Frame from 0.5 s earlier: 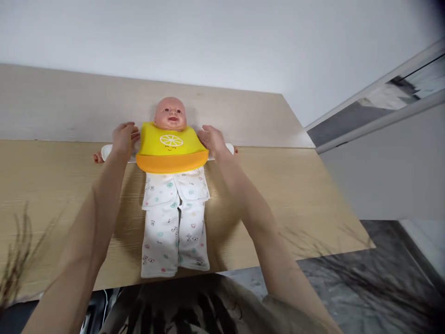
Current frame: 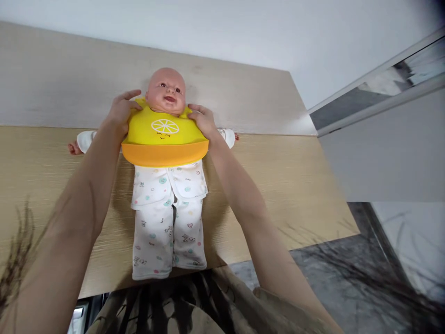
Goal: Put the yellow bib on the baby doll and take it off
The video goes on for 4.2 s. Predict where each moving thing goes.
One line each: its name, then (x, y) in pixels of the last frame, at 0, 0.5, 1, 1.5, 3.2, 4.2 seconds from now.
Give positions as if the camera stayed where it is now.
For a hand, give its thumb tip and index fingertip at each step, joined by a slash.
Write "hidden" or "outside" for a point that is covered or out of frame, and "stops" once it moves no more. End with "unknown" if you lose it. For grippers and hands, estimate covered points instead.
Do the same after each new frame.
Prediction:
left hand: (141, 110)/(139, 94) (137, 115)/(135, 106) (119, 166)/(110, 148) (135, 197)/(129, 187) unknown
right hand: (186, 108)/(186, 108) (196, 114)/(196, 114) (202, 203)/(199, 180) (205, 187)/(206, 190) (238, 136)/(238, 146) (224, 230)/(219, 228)

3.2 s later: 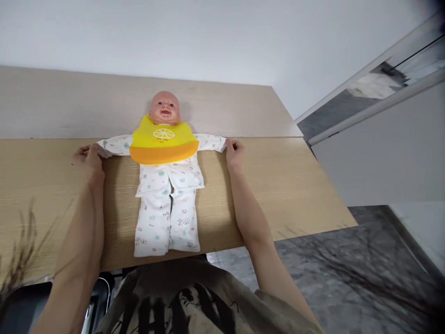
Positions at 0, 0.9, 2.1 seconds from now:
right hand: (228, 139)/(228, 148) (217, 216)/(213, 217) (197, 274)/(185, 261)

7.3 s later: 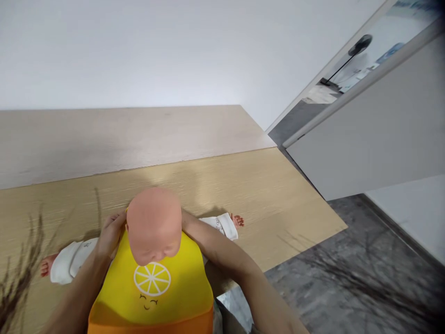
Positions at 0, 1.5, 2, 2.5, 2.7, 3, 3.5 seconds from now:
yellow bib with orange pocket: (152, 289) (149, 288) (147, 286) (150, 277) (149, 273) (148, 274) (146, 277)
left hand: (140, 218)/(138, 213) (141, 226)/(129, 224) (132, 213)/(129, 199) stops

